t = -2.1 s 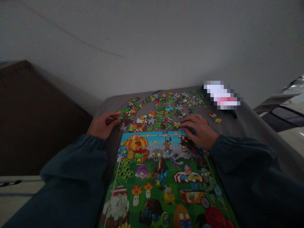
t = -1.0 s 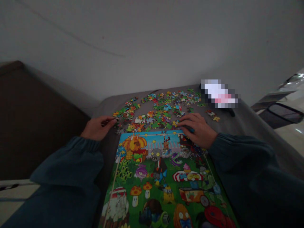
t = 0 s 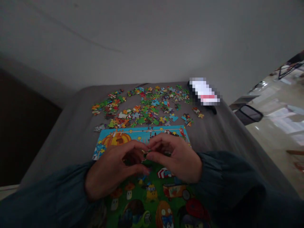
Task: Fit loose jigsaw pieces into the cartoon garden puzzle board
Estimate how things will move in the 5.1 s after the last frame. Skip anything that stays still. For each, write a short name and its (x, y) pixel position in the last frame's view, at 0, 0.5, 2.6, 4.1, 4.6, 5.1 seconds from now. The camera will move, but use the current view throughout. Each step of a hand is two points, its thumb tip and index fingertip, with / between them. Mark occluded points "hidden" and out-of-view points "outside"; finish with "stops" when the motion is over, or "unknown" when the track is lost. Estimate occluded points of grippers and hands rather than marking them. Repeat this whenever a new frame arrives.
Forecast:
grey-purple jigsaw piece: (145, 153) (144, 144) hidden (156, 149) stops
left hand: (152, 170)/(149, 157) (146, 154)/(142, 144) unknown
right hand: (143, 158)/(145, 151) (150, 147)/(146, 145) (168, 156)/(171, 159) (171, 159)/(163, 155) (165, 155)/(160, 148) (169, 157)/(161, 133)

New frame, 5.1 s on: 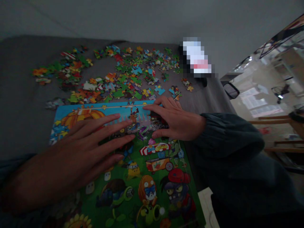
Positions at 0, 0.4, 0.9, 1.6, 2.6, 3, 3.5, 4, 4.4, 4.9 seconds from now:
left hand: (112, 149)/(133, 139) (115, 150)/(135, 138) (114, 150)/(135, 137) (114, 153)/(135, 137) (109, 148)/(129, 134) (63, 99)/(76, 93) (35, 81)/(42, 76) (42, 74)/(43, 66) (38, 62)/(41, 55) (31, 64)/(36, 55)
right hand: (152, 135)/(143, 109) (157, 133)/(146, 105) (156, 134)/(145, 106) (156, 134)/(145, 106) (167, 91)/(160, 86) (162, 96)/(156, 93) (162, 97)/(155, 95) (160, 95)/(154, 91) (167, 87)/(160, 84) (172, 94)/(166, 87)

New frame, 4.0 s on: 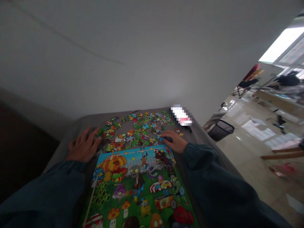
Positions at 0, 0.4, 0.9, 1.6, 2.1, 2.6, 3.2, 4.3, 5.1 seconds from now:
yellow-green patterned jigsaw piece: hidden hidden hidden hidden (154, 114) (155, 115) (166, 180) (162, 178) (160, 174)
left hand: (99, 135)/(98, 129) (101, 130)/(99, 125) (99, 132)/(98, 125) (99, 132)/(98, 127) (100, 133)/(99, 127) (103, 133)/(101, 128) (139, 177)/(147, 166) (151, 197)/(164, 180) (154, 198)/(161, 181)
right hand: (163, 140)/(159, 138) (167, 135)/(163, 133) (172, 139)/(167, 134) (166, 131)/(162, 128) (153, 117)/(153, 115) (156, 116)/(151, 114) (166, 190)/(150, 168) (173, 198)/(170, 195) (163, 187)/(152, 175)

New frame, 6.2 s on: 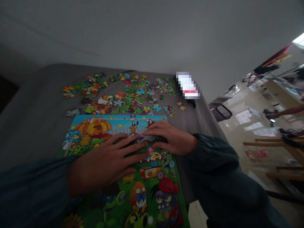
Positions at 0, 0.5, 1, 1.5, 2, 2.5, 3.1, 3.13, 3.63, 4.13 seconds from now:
left hand: (138, 169)/(151, 156) (137, 167)/(150, 156) (137, 168)/(149, 157) (137, 168)/(149, 158) (133, 163)/(147, 152) (129, 159)/(140, 149) (86, 114)/(95, 106) (83, 112)/(91, 104) (85, 91)/(91, 86) (96, 89)/(99, 83)
right hand: (151, 146)/(142, 135) (152, 141)/(145, 132) (153, 143)/(145, 133) (153, 145)/(145, 133) (166, 113)/(160, 108) (153, 112)/(152, 105) (156, 108)/(153, 107) stops

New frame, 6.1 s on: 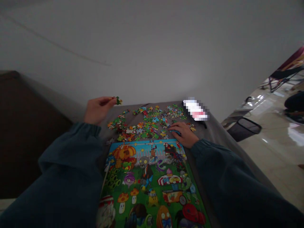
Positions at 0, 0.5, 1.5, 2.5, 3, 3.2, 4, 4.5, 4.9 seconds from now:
green jigsaw piece with yellow tip: (118, 101) (156, 155) (158, 153) (157, 156) (156, 154) (156, 154) (156, 154) (153, 162) (154, 166)
orange-yellow jigsaw piece: hidden (150, 157) (151, 161) (151, 161) (153, 162) (153, 163) (153, 161) (155, 159) (157, 156)
left hand: (118, 101)/(117, 101) (156, 160)/(156, 161) (156, 166)/(157, 157) (154, 163)/(153, 160) (155, 165)/(156, 162) (154, 165)/(156, 161) (155, 166)/(156, 161) (156, 169)/(158, 150) (156, 164)/(157, 150)
right hand: (173, 132)/(168, 131) (159, 156)/(153, 147) (159, 159)/(162, 152) (159, 157)/(156, 155) (159, 157)/(156, 153) (158, 157)/(156, 153) (159, 157)/(156, 153) (155, 164)/(153, 154) (158, 156)/(158, 154)

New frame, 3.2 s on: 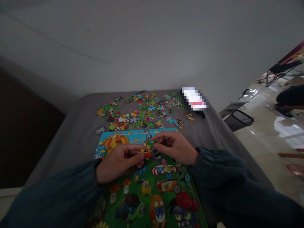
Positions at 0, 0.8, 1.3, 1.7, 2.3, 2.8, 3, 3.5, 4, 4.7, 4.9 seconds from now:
green jigsaw piece with yellow tip: (150, 144) (149, 144) (146, 152) (147, 157) (146, 158) (143, 152) (143, 150) (144, 148) (142, 148) (144, 148) (146, 154)
orange-yellow jigsaw piece: (146, 153) (146, 152) (149, 149) (151, 146) (150, 152) (149, 151) (149, 152) (148, 153) (148, 150) (150, 143) (149, 145)
left hand: (148, 156)/(149, 152) (148, 156)/(150, 151) (149, 160)/(152, 140) (149, 154)/(151, 140) (150, 163)/(151, 142) (145, 150)/(148, 141) (145, 149)/(149, 139) (146, 147)/(148, 136) (147, 151)/(151, 136) (148, 153)/(150, 141) (149, 158)/(151, 148)
right hand: (152, 147)/(150, 143) (152, 147)/(149, 143) (148, 155)/(147, 144) (152, 146)/(152, 144) (150, 151)/(147, 148) (151, 151)/(149, 147) (150, 151)/(149, 145) (150, 154)/(148, 145) (149, 150)/(148, 145) (151, 145)/(148, 142) (150, 146)/(150, 143)

